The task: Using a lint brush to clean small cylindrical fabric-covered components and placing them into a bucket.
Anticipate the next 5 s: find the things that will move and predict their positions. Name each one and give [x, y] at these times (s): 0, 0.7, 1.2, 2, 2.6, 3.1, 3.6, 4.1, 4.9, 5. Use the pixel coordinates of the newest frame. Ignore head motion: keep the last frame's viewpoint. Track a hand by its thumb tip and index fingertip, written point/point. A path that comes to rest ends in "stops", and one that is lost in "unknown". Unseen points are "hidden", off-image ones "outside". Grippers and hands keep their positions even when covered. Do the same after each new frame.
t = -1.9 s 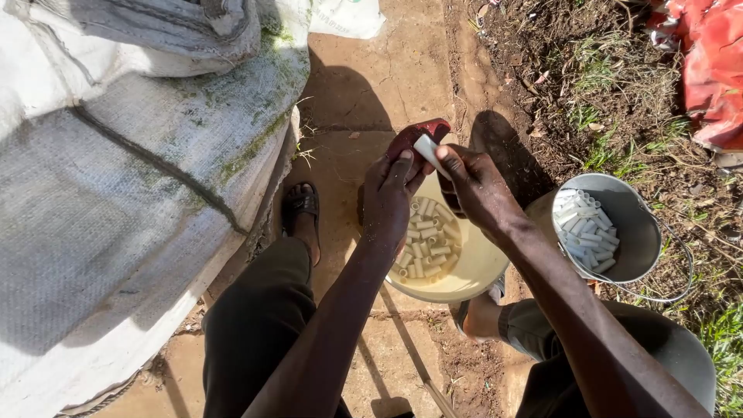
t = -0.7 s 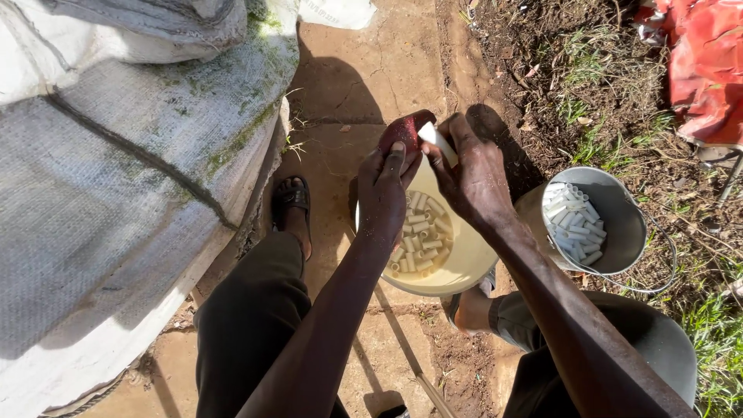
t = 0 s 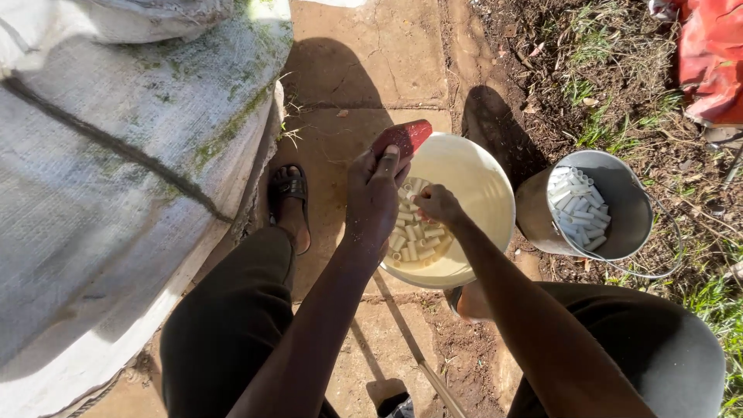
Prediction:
red abrasive pad: [403, 137] [393, 156] [380, 165] [411, 158] [412, 129] [416, 124] [411, 126] [407, 124] stops
small white tube: hidden hidden [441, 184] [436, 151] [432, 148] [430, 144] [449, 123] [437, 142] [444, 142] [448, 136]
left hand: [394, 145]/[409, 146] [374, 164]/[385, 163] [373, 167]/[383, 158] [409, 168]/[430, 162] [402, 129]/[411, 129] [396, 132]/[408, 129] [395, 127]/[404, 122] [407, 130]/[409, 117] [417, 124]/[416, 113] [405, 131]/[408, 121]
right hand: [413, 201]/[418, 206] [420, 203]/[417, 202] [443, 178]/[431, 183] [427, 162]/[444, 160] [431, 142]/[428, 147] [418, 150]/[430, 147] [447, 126]/[454, 127] [428, 148]/[435, 132] stops

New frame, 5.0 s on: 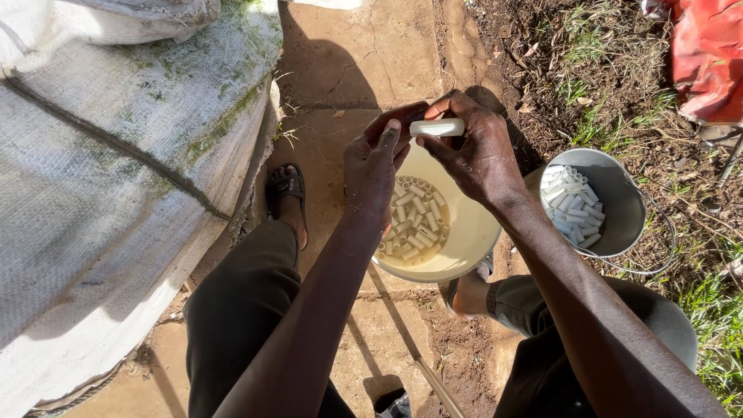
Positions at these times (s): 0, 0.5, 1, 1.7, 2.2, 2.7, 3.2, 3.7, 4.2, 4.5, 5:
small white tube: [437, 128] [440, 124] [436, 125] [446, 118] [434, 129] [438, 133] [430, 132] [437, 114] [412, 143] [425, 129] [440, 129]
left hand: [397, 124]/[400, 115] [403, 131]/[413, 126] [401, 126]/[411, 117] [381, 128]/[390, 127] [380, 129]/[392, 125] [384, 128]/[399, 122] [395, 125]/[408, 116] [387, 121]/[396, 128] [380, 125]/[394, 122] [386, 121]/[399, 118] [399, 124]/[411, 125]
right hand: [417, 138]/[425, 122] [427, 133]/[431, 120] [414, 131]/[420, 115] [448, 113]/[443, 103] [431, 138]/[422, 106] [447, 112]/[420, 110] [447, 113]/[428, 112] [445, 121]/[444, 102] [412, 158]/[405, 128] [437, 137]/[425, 127] [429, 131]/[440, 120]

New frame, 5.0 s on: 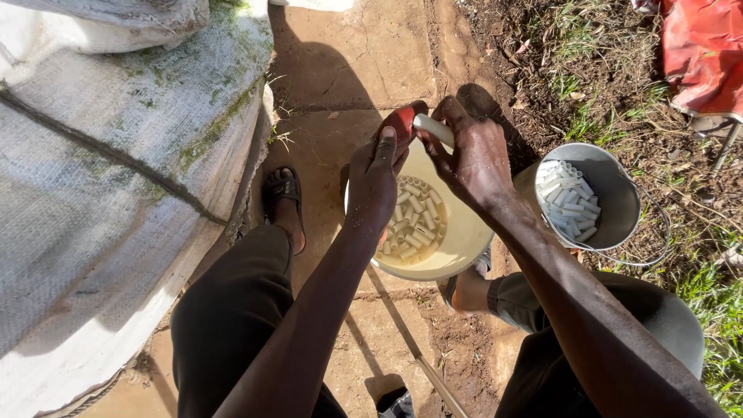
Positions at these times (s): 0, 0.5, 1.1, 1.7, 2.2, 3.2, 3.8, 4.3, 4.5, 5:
red abrasive pad: [401, 123] [402, 123] [377, 146] [387, 132] [402, 149] [388, 144] [382, 123] [375, 146] [383, 145] [381, 121]
small white tube: hidden hidden hidden hidden [419, 179] [456, 148] hidden hidden hidden hidden
small white tube: hidden hidden hidden hidden hidden hidden hidden [406, 196] [410, 165] [413, 124]
left hand: [393, 125]/[405, 125] [387, 132]/[399, 126] [361, 141]/[379, 143] [371, 125]/[394, 143] [391, 159]/[403, 157] [383, 149]/[395, 141] [380, 133]/[357, 161] [366, 145]/[378, 139] [373, 150]/[378, 145] [381, 125]/[394, 115]
right hand: [424, 131]/[434, 119] [442, 145]/[438, 131] [404, 202]/[418, 199] [404, 197]/[407, 195] [415, 172]/[412, 188] [454, 134]/[444, 138] [385, 211]/[384, 211] [395, 194]/[399, 205] [413, 173]/[404, 169] [405, 129]/[403, 123]

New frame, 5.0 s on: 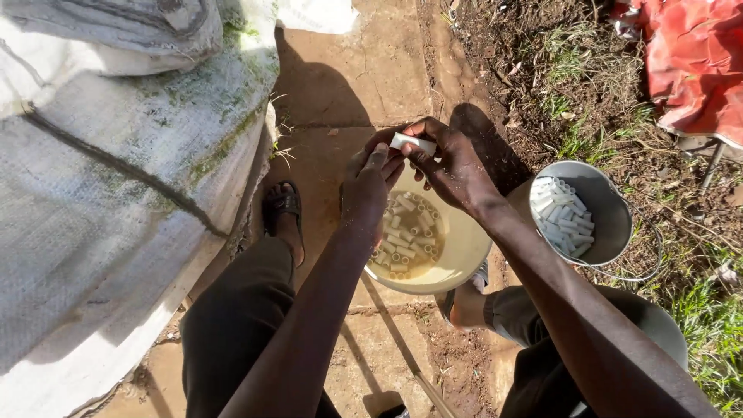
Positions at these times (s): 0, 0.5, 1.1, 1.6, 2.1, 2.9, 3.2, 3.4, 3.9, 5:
small white tube: [413, 144] [427, 130] [401, 148] [410, 136] [408, 142] [414, 136] [412, 139] [410, 137] [407, 139] [414, 144]
left hand: [383, 145]/[395, 135] [389, 148]/[394, 135] [381, 145]/[394, 129] [375, 141]/[384, 133] [372, 138]/[378, 134] [381, 141]/[390, 139] [380, 144]/[389, 141] [381, 146]/[391, 143] [379, 143]/[388, 138] [384, 151]/[394, 142]
right hand: [406, 149]/[404, 143] [422, 140]/[421, 127] [394, 162]/[397, 144] [395, 166]/[396, 152] [404, 152]/[410, 139] [409, 140]/[410, 132] [406, 144]/[410, 135] [406, 143]/[409, 135] [404, 145]/[411, 136] [417, 151]/[405, 135]

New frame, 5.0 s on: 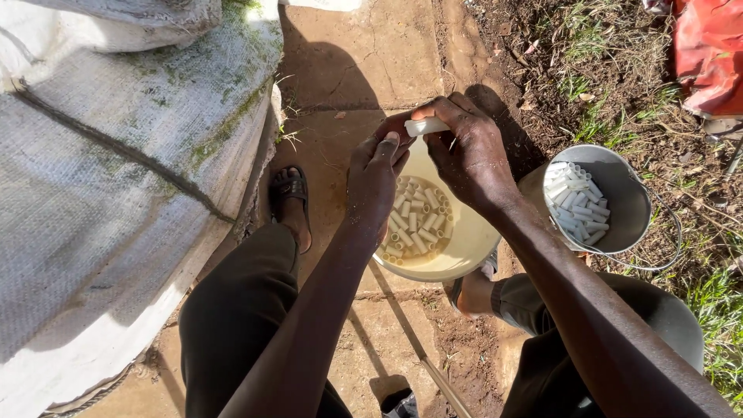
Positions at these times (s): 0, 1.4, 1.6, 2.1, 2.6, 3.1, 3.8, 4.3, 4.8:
red abrasive pad: [395, 127] [405, 123] [403, 123] [409, 124] [403, 124] [418, 130] [392, 131] [401, 126] [397, 121]
small white tube: [426, 125] [439, 111] [436, 114] [443, 111] [437, 111] [448, 102] [420, 130] [435, 124] [428, 120]
left hand: [394, 133]/[405, 124] [406, 137]/[423, 123] [406, 132]/[419, 116] [409, 135]/[423, 119] [408, 128]/[421, 113] [400, 128]/[416, 131] [397, 135]/[409, 126] [410, 133]/[427, 115] [407, 129]/[424, 116]
right hand: [430, 132]/[416, 116] [426, 111]/[439, 109] [422, 123]/[426, 108] [431, 109]/[442, 106] [425, 110]/[435, 106] [442, 95]/[432, 87] [410, 140]/[419, 107] [420, 119]/[423, 116] [415, 120]/[419, 110]

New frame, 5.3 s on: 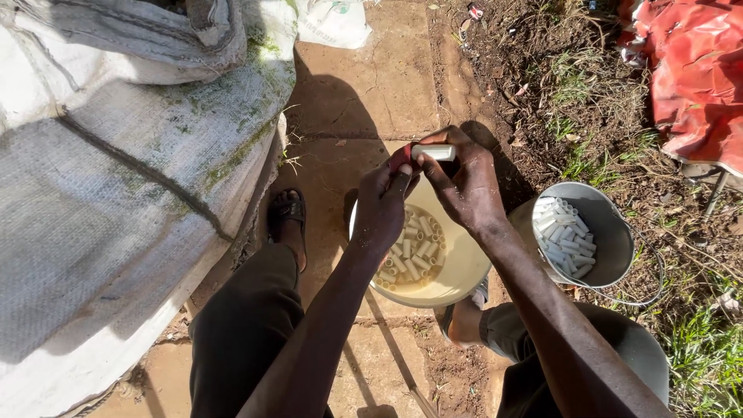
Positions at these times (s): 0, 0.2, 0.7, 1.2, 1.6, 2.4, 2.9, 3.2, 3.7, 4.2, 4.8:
red abrasive pad: [402, 157] [398, 160] [392, 161] [407, 156] [400, 159] [385, 156] [386, 154] [390, 154] [408, 155] [413, 165] [423, 155]
small white tube: [433, 152] [425, 160] [422, 155] [434, 150] [433, 157] [413, 157] [435, 145] [426, 152] [455, 136] [457, 178] [481, 146]
left hand: [407, 168]/[420, 155] [407, 174]/[417, 167] [403, 160]/[417, 161] [407, 171]/[421, 152] [402, 169]/[416, 155] [392, 159]/[403, 150] [376, 157]/[386, 153] [382, 155]/[393, 153] [399, 163]/[404, 157] [407, 166]/[409, 163] [403, 158]/[412, 159]
right hand: [416, 157]/[413, 148] [408, 154]/[406, 151] [412, 155]/[413, 139] [429, 154]/[434, 140] [421, 161]/[426, 146] [404, 160]/[402, 154] [422, 151]/[422, 136] [418, 155]/[422, 140] [441, 135]/[442, 137] [437, 144]/[429, 155] [443, 141]/[452, 143]

